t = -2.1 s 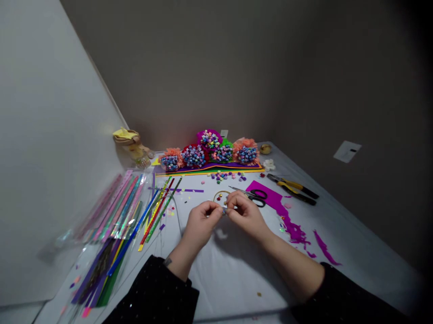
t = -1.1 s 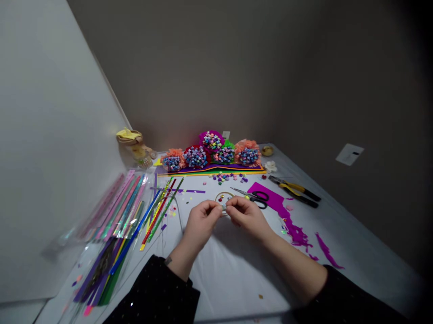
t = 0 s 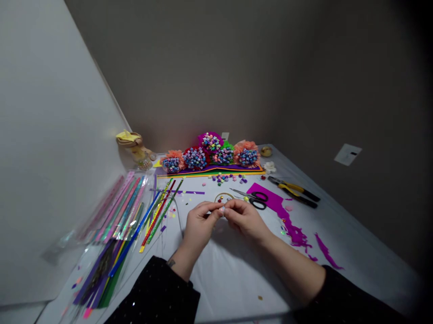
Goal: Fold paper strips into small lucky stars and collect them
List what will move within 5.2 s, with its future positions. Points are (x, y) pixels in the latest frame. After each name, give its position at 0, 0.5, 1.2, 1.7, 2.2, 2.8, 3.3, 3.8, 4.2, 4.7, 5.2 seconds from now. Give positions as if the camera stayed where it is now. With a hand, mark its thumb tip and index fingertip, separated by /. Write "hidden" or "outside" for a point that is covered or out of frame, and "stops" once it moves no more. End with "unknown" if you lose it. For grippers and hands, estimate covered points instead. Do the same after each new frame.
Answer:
small iridescent paper star: (223, 211) (225, 209) (221, 213) (222, 212) (222, 212) (222, 211) (224, 212) (224, 212) (222, 210) (211, 201) (212, 200)
left hand: (222, 210)/(224, 207) (222, 209)/(222, 206) (218, 210)/(220, 214) (218, 210)/(219, 215) (220, 208)/(220, 214) (222, 208)/(223, 213) (221, 212)/(224, 217) (222, 211)/(222, 217) (219, 208)/(219, 211) (213, 201)/(211, 205) (214, 201)/(212, 204)
right hand: (223, 209)/(227, 214) (225, 208)/(229, 212) (225, 215)/(220, 204) (225, 212)/(221, 208) (226, 211)/(222, 207) (227, 211)/(222, 208) (227, 210)/(228, 215) stops

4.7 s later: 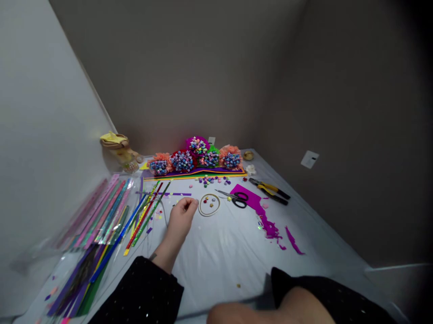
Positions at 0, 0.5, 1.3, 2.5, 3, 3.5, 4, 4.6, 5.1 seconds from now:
small iridescent paper star: (197, 202) (198, 201) (196, 204) (193, 203) (193, 203) (193, 202) (201, 204) (209, 208) (211, 209)
black-handled scissors: (234, 197) (234, 197) (234, 188) (214, 214) (214, 214) (221, 200) (230, 191) stops
left hand: (198, 201)/(197, 206) (199, 201)/(197, 205) (195, 199)/(194, 201) (192, 201)/(188, 202) (192, 202)/(189, 203) (192, 201)/(189, 202) (201, 202)/(198, 204) (208, 209)/(210, 205) (207, 213)/(214, 210)

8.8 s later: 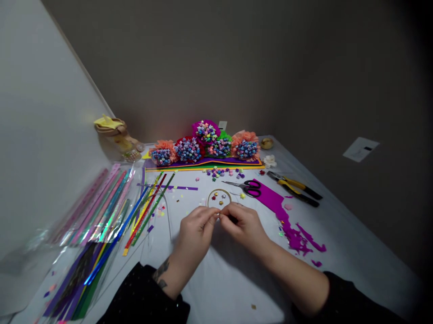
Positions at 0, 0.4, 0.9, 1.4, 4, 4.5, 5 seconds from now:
small iridescent paper star: (219, 215) (219, 216) (219, 214) (219, 215) (218, 215) (221, 216) (212, 197)
right hand: (224, 216)/(223, 224) (221, 215)/(223, 222) (221, 216)/(222, 224) (223, 216)/(223, 224) (221, 217)/(221, 216) (221, 217)/(221, 216) (216, 195)/(216, 199)

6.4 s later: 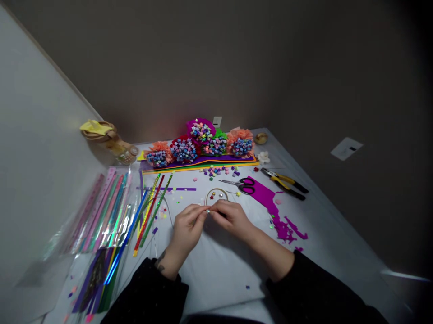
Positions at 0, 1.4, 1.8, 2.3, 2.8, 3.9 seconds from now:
small iridescent paper star: (208, 211) (208, 210) (207, 210) (208, 211) (207, 207) (223, 191)
right hand: (212, 212)/(207, 216) (210, 209)/(212, 215) (210, 210)/(210, 217) (211, 211)/(210, 217) (212, 210)/(210, 212) (227, 191)/(223, 192)

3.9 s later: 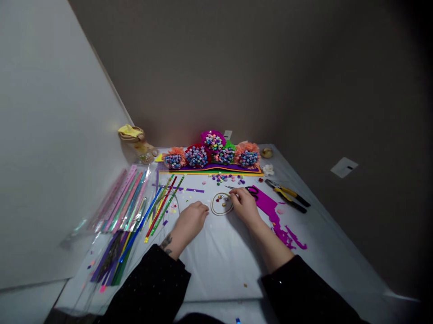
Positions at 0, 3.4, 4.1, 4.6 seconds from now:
shiny green paper strip: (168, 205) (163, 211) (161, 212) (161, 218)
left hand: (207, 212)/(210, 213) (159, 214)/(162, 212) (156, 214)/(158, 208) (159, 215)/(158, 213)

